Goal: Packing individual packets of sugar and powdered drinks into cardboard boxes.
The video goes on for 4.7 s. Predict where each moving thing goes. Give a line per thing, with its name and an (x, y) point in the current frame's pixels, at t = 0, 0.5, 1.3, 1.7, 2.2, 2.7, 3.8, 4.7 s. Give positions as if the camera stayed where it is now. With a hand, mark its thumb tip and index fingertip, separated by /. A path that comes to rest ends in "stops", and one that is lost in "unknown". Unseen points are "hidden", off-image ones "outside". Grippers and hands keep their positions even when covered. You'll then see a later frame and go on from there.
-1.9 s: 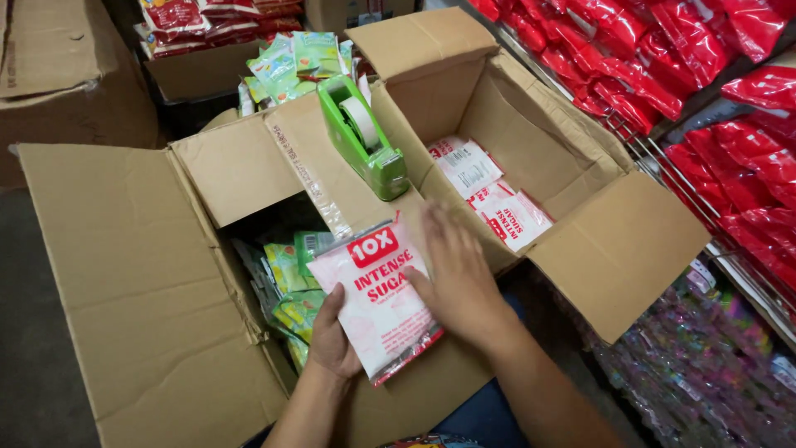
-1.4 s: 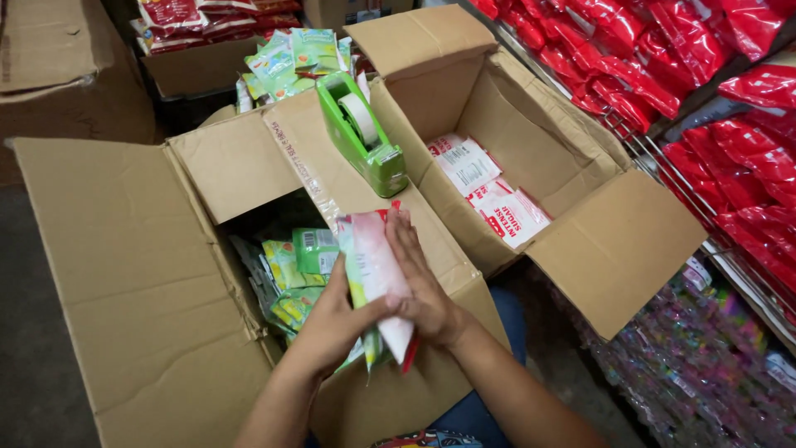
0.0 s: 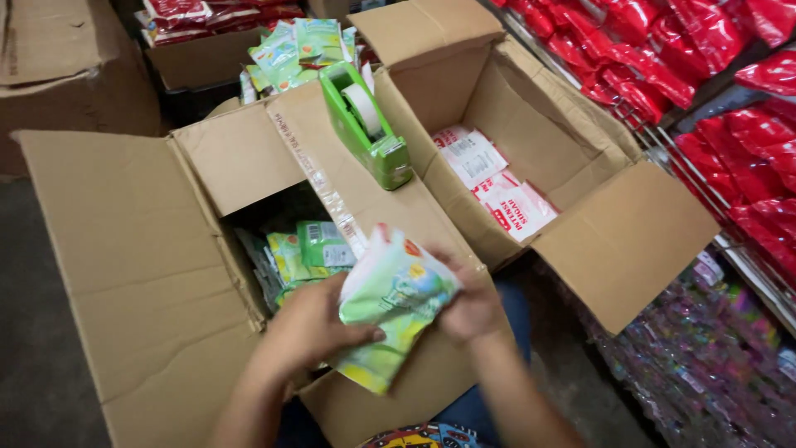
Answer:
green drink and sugar packet bundle: (388, 306) (397, 300) (403, 301) (400, 306) (400, 312) (407, 314) (373, 264) (403, 302)
left hand: (379, 338)/(366, 289) (373, 292)/(359, 281) (377, 296)/(355, 279) (375, 297)/(354, 282) (378, 299)/(334, 229) (384, 299)/(374, 264) (358, 292)/(288, 261) (396, 303)/(351, 290)
right hand: (445, 277)/(429, 248) (410, 263)/(408, 240) (382, 124)/(391, 135) (404, 166)/(408, 177) (382, 246)/(379, 213) (385, 258)/(380, 227) (405, 280)/(393, 216) (396, 123)/(402, 130)

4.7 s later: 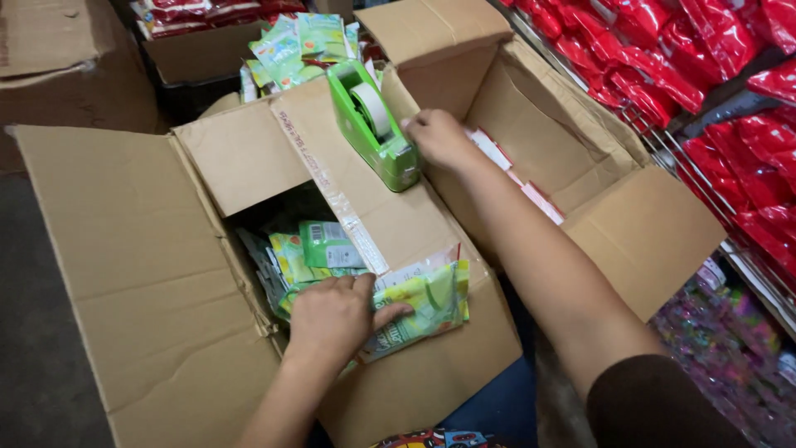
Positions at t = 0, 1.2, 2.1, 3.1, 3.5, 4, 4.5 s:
green drink and sugar packet bundle: (410, 305) (414, 314) (410, 321) (396, 310) (280, 75) (279, 37) (279, 37)
left hand: (408, 308)/(362, 294) (406, 305)/(357, 293) (402, 304)/(364, 253) (368, 327)/(353, 288) (262, 57)/(226, 64) (300, 236)/(292, 233) (300, 256)/(290, 252)
right hand: (404, 123)/(409, 130) (408, 163)/(417, 170) (413, 282)/(416, 222) (438, 312)/(444, 241) (433, 317)/(433, 269) (429, 305)/(431, 273) (432, 308)/(434, 287)

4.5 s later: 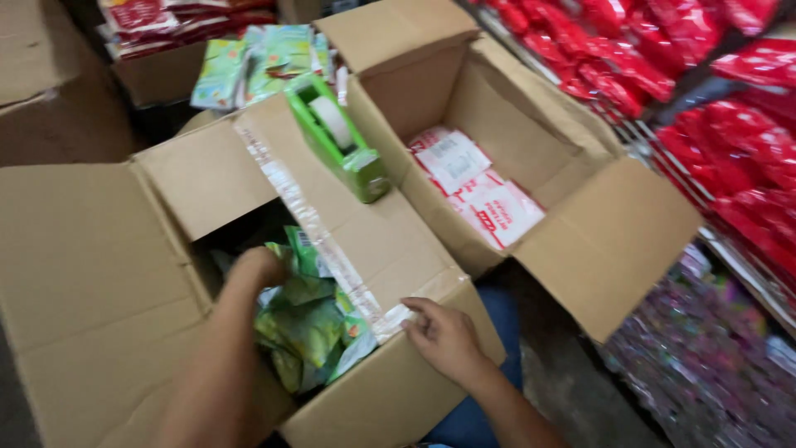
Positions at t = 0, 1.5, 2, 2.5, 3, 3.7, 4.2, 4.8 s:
green lemonade powder packet: (298, 311) hidden (374, 289) (370, 289) (373, 278) (351, 321) (397, 284) (414, 274)
white and red sugar packet: (504, 214) (504, 214) (497, 206) (486, 219) (493, 159) (358, 255) (374, 250) (376, 248)
right hand: (408, 322)/(408, 300) (469, 248)/(446, 236) (436, 208)/(432, 203) (447, 172)/(450, 175) (527, 168)/(542, 122) (412, 249)/(426, 254) (399, 240)/(424, 212) (364, 140)/(368, 140)

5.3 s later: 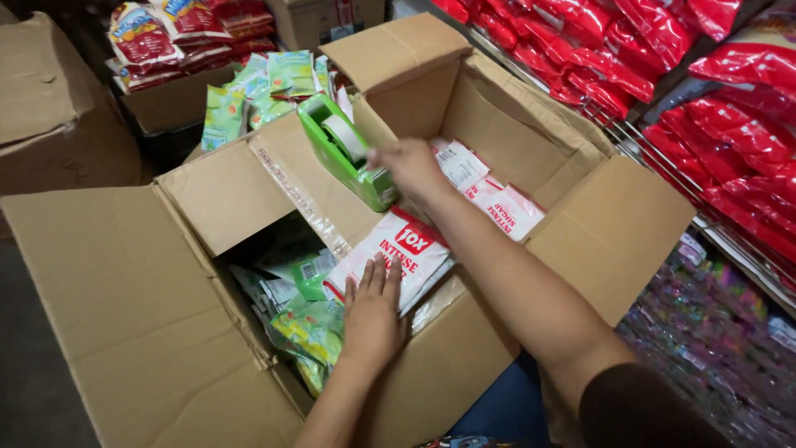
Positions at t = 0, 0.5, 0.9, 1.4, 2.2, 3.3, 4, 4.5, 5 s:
green lemonade powder packet: (429, 286) (425, 289) (442, 268) (441, 273) (382, 276) (379, 260) (376, 264) (376, 259) (376, 257)
white and red sugar packet: (392, 259) (392, 266) (390, 263) (404, 270) (402, 315) (419, 279) (411, 287) (429, 244) (412, 275)
left hand: (404, 316)/(392, 258) (412, 317)/(393, 260) (410, 306)/(407, 258) (399, 311)/(404, 254) (388, 281)/(361, 240) (402, 310)/(388, 265) stops
right hand: (370, 153)/(370, 167) (403, 201)/(411, 208) (415, 288)/(418, 307) (427, 296)/(427, 305) (401, 247)/(410, 244) (352, 153)/(365, 166) (391, 199)/(398, 200) (404, 282)/(409, 232) (415, 284)/(425, 235)

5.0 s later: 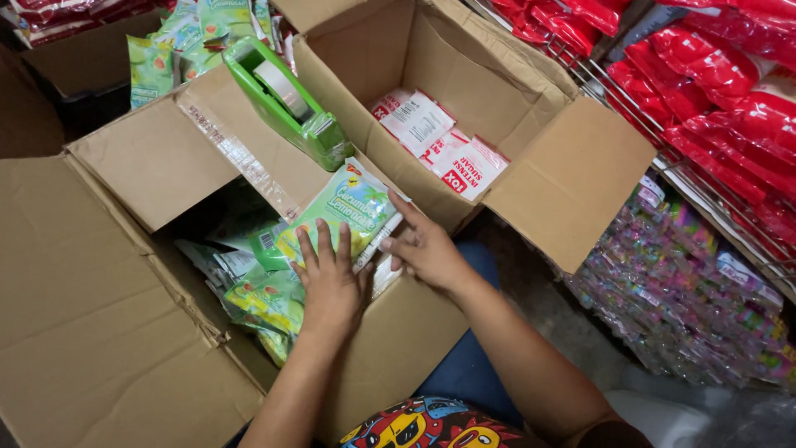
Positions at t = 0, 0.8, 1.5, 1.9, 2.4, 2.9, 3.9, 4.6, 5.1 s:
green lemonade powder packet: (340, 220) (341, 223) (345, 227) (142, 83) (183, 50) stops
white and red sugar packet: (381, 236) (393, 215) (381, 232) (175, 102) (210, 49) stops
white and red sugar packet: hidden hidden hidden hidden (453, 172) (453, 172) (453, 172) (453, 172) (432, 168)
left hand: (373, 270)/(352, 227) (374, 268)/(363, 226) (329, 281)/(334, 222) (152, 107)/(130, 79) (259, 247)/(252, 248) (230, 283)/(230, 278) (335, 268)/(334, 256) (332, 267)/(325, 262) (322, 251)/(324, 253)
right hand: (383, 246)/(391, 193) (374, 255)/(374, 196) (392, 238)/(396, 189) (383, 242)/(385, 211) (383, 240)/(383, 224) (375, 244)/(374, 234) (432, 121)/(441, 111) (448, 180)/(445, 180) (427, 182)/(423, 178)

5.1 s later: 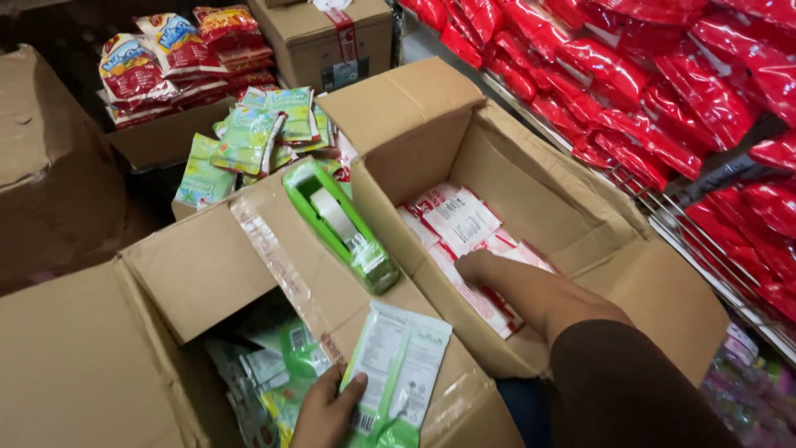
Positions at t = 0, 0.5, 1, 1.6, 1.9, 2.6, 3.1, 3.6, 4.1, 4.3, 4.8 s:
green lemonade powder packet: (396, 376) (394, 380) (405, 376) (393, 434) (392, 447) (383, 338) (385, 347) (375, 387) (393, 373) (386, 361) (369, 387)
white and red sugar packet: (495, 296) (502, 299) (547, 337) outside outside outside outside outside hidden outside hidden
left hand: (362, 376)/(363, 373) (366, 380)/(363, 371) (371, 375)/(375, 378) (368, 374)/(377, 365) (376, 387)/(377, 367) (352, 397)/(348, 365) (369, 404)/(353, 372) (379, 407)/(326, 360) (379, 418)/(367, 376) (367, 430)/(359, 385) outside/(271, 408)
right hand: (472, 276)/(467, 270) (479, 256)/(479, 254) (574, 221)/(557, 205) (454, 338)/(463, 311) (399, 401)/(393, 359) (361, 227)/(369, 240) (393, 271)/(400, 275) (390, 368)/(384, 301) (398, 401)/(397, 324) (405, 386)/(446, 316) (425, 416)/(410, 380)

